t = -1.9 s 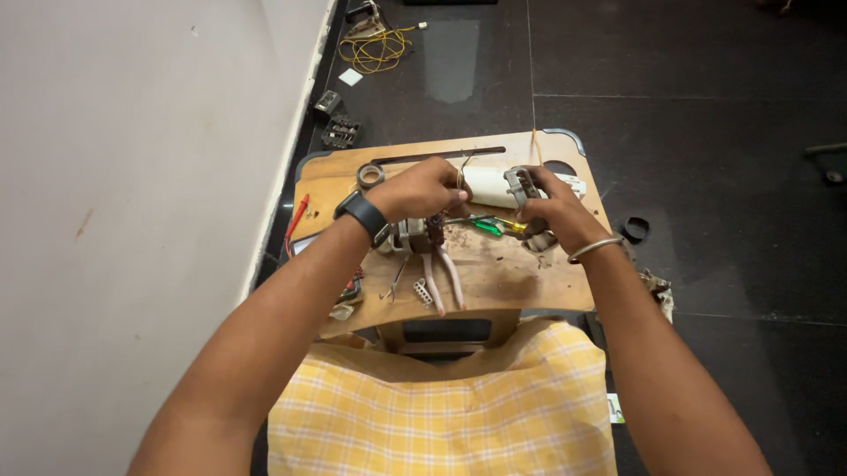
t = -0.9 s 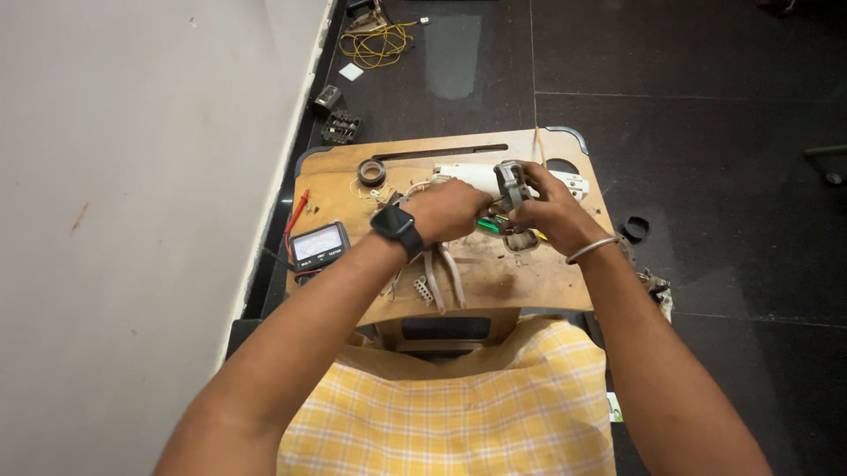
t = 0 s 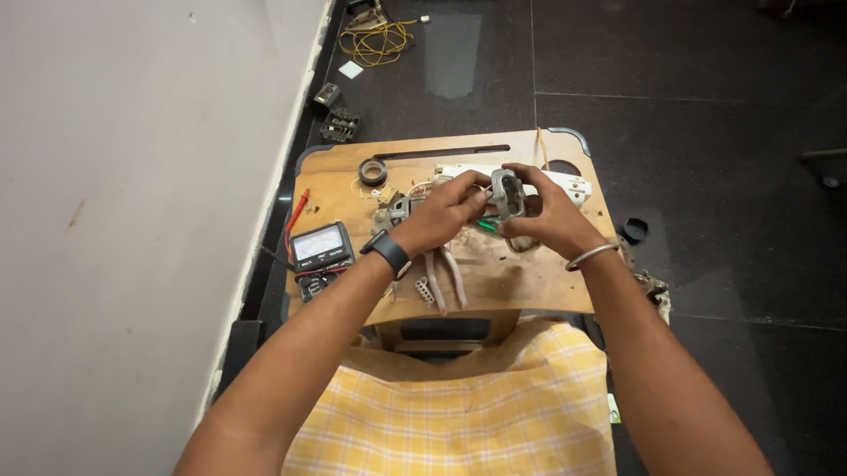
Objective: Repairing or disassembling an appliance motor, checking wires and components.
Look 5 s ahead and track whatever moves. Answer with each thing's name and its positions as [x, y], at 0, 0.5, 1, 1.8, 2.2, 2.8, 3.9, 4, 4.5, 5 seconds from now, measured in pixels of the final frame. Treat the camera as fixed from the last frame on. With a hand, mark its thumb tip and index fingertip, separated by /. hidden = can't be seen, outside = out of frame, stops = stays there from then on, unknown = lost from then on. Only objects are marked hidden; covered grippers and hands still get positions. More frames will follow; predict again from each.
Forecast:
grey metal motor end cover: [507, 194] [504, 197] [490, 206] [488, 204] [489, 202] [489, 204] [483, 208] [478, 208] [469, 204] [468, 198]
left hand: [485, 196]/[492, 190] [484, 216]/[496, 210] [472, 206]/[469, 183] [444, 241]/[453, 187] [447, 235]/[455, 226] [459, 233]/[471, 212] [465, 227]/[469, 212] [465, 225]/[467, 215] [452, 190]/[456, 197] [467, 216]/[470, 207]
right hand: [505, 232]/[504, 169] [497, 238]/[500, 166] [485, 246]/[492, 174] [478, 241]/[489, 178] [479, 242]/[490, 178] [478, 240]/[487, 178] [474, 247]/[487, 177] [469, 248]/[487, 176] [452, 242]/[494, 186] [457, 237]/[492, 180]

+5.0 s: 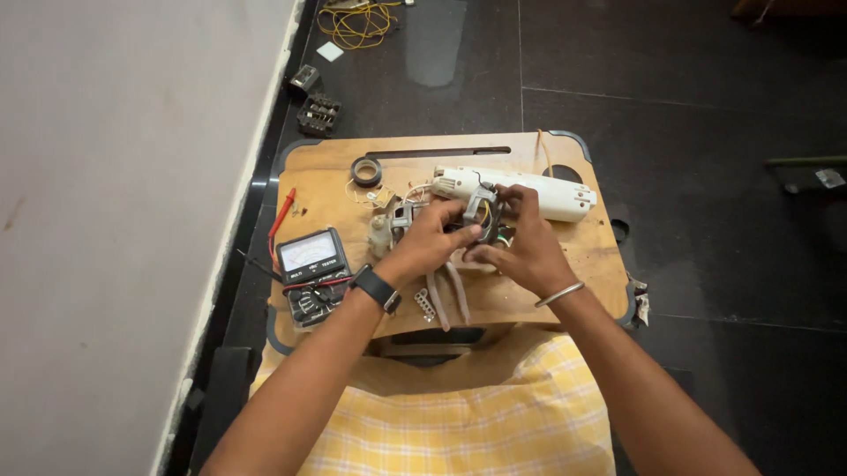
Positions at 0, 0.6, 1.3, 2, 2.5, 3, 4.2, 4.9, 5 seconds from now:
grey metal motor end cover: [482, 212] [477, 211] [482, 213] [477, 211] [469, 217] [465, 222] [488, 211] [517, 210] [518, 208]
motor body with windings and shaft: [400, 223] [400, 223] [400, 223] [400, 223] [432, 230] [434, 232] [438, 224] [430, 228] [430, 229]
left hand: [479, 230]/[481, 220] [479, 230]/[480, 217] [481, 229]/[476, 221] [476, 222]/[463, 218] [457, 269]/[439, 187] [428, 273]/[434, 200] [427, 248]/[419, 198] [438, 262]/[418, 194] [441, 261]/[420, 193]
right hand: [469, 253]/[508, 194] [489, 223]/[488, 218] [490, 229]/[491, 228] [472, 258]/[486, 246] [509, 232]/[514, 234] [485, 221]/[484, 195] [492, 242]/[481, 167] [509, 254]/[505, 166] [510, 252]/[506, 164]

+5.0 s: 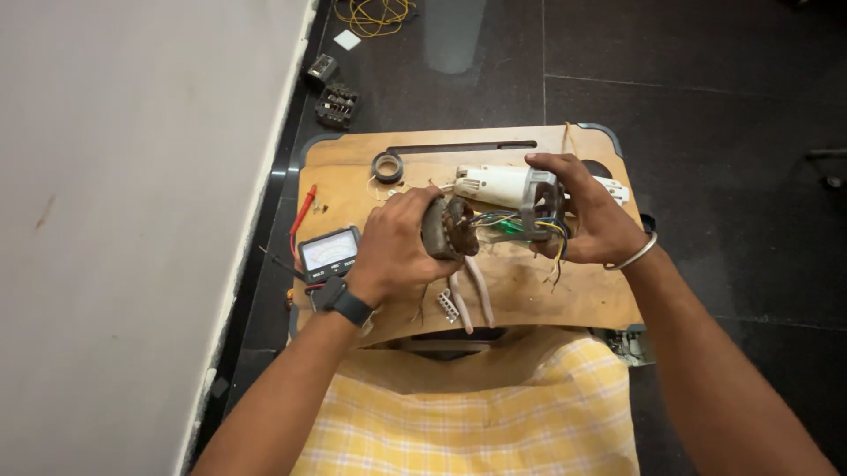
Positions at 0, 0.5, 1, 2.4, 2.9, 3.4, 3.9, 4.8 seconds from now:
grey metal motor end cover: [541, 208] [532, 217] [499, 230] [497, 225] [491, 227] [495, 216] [507, 224] [501, 238]
right hand: [533, 254]/[529, 161] [528, 263]/[511, 172] [511, 274]/[484, 195] [544, 208]/[537, 235] [520, 221]/[517, 230] [526, 225]/[533, 209] [547, 246]/[532, 202] [513, 285]/[498, 197]

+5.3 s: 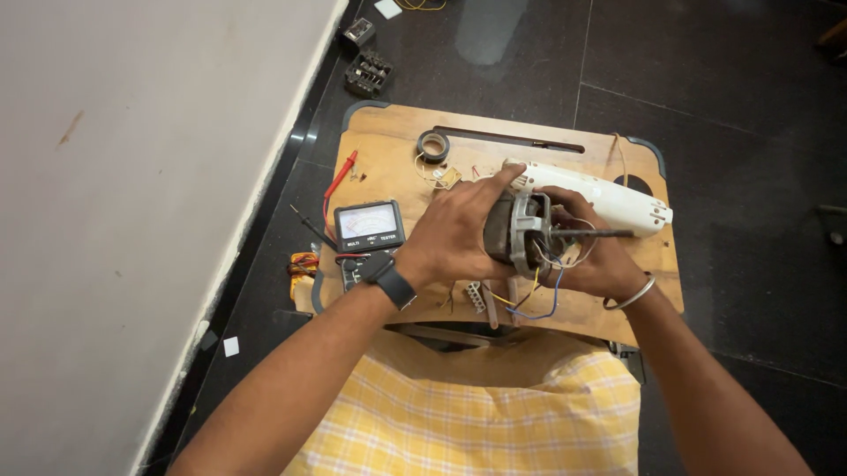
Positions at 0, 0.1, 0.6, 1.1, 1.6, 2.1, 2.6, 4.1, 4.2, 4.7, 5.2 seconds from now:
grey metal motor end cover: [531, 233] [529, 231] [528, 232] [526, 231] [525, 238] [530, 239] [534, 238] [550, 240] [548, 241] [566, 231] [564, 225]
motor body with windings and shaft: [500, 230] [498, 228] [500, 231] [499, 231] [501, 238] [504, 240] [505, 241] [528, 241] [526, 242] [548, 237] [549, 234]
left hand: [515, 271]/[521, 163] [516, 271]/[518, 163] [515, 273]/[524, 177] [521, 274]/[524, 178] [519, 273]/[531, 185] [527, 295]/[537, 185] [525, 282]/[538, 191] [540, 297]/[532, 199] [538, 298]/[529, 199] [574, 286]/[548, 194] [576, 274]/[544, 194]
right hand: [531, 281]/[538, 192] [531, 281]/[536, 191] [530, 281]/[534, 194] [527, 279]/[533, 195] [529, 284]/[532, 200] [534, 287]/[538, 201] [554, 283]/[558, 194] [578, 243]/[592, 237] [575, 246]/[588, 239] [600, 225]/[600, 222] [592, 221]/[594, 213]

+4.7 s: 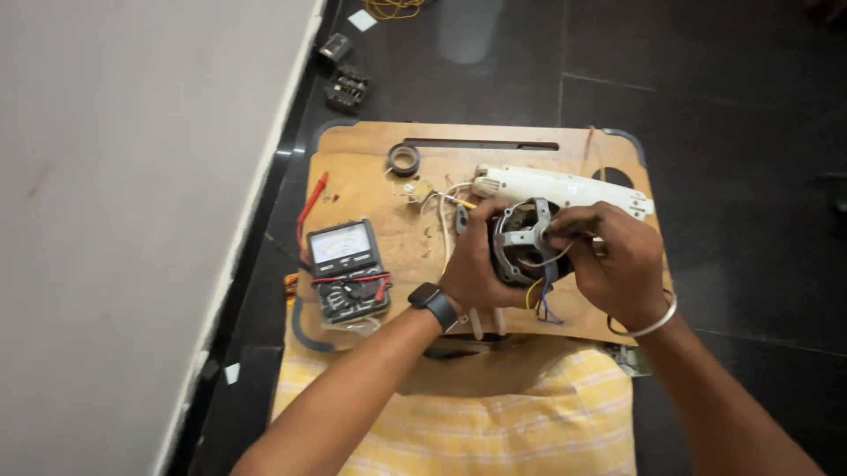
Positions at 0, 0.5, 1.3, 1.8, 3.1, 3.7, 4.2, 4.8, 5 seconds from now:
long white plastic housing with cord: [562, 192] [562, 192] [562, 192] [562, 192] [562, 192] [562, 192] [562, 192] [542, 186] [548, 160]
left hand: [544, 294]/[509, 203] [549, 279]/[510, 202] [542, 286]/[506, 208] [534, 282]/[498, 208] [525, 285]/[501, 216] [533, 290]/[509, 207] [526, 281]/[514, 209] [524, 281]/[514, 209] [521, 286]/[515, 212]
right hand: [561, 232]/[558, 229] [557, 227]/[557, 218] [552, 237]/[550, 223] [548, 271]/[538, 215] [547, 292]/[526, 209] [545, 292]/[523, 211] [549, 283]/[531, 203] [601, 231]/[604, 179] [611, 196]/[616, 151]

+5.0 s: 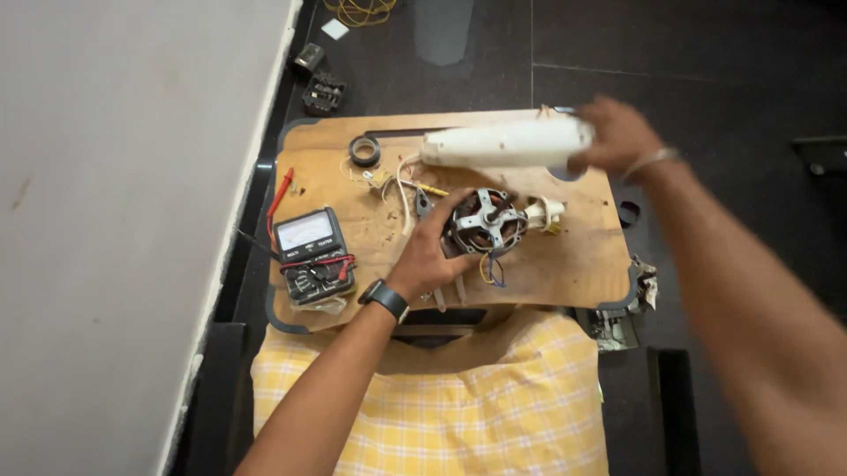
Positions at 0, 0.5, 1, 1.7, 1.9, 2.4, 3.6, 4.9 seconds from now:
grey metal motor end cover: [488, 219] [486, 218] [482, 215] [485, 218] [487, 216] [491, 215] [457, 206] [451, 211]
motor body with windings and shaft: [480, 229] [479, 227] [477, 225] [476, 228] [478, 227] [483, 228] [462, 228] [456, 231]
long white plastic housing with cord: [508, 143] [507, 105] [510, 157] stops
left hand: [481, 261]/[468, 190] [483, 259]/[468, 187] [482, 256]/[465, 184] [481, 258]/[467, 188] [483, 258]/[461, 183] [455, 232]/[462, 188] [466, 219]/[456, 180] [462, 220]/[450, 189]
right hand: [570, 171]/[573, 128] [560, 154]/[570, 123] [559, 205]/[570, 166] [503, 256]/[483, 179] [505, 256]/[486, 185] [504, 254]/[492, 185] [554, 223]/[547, 210] [495, 255]/[487, 244]

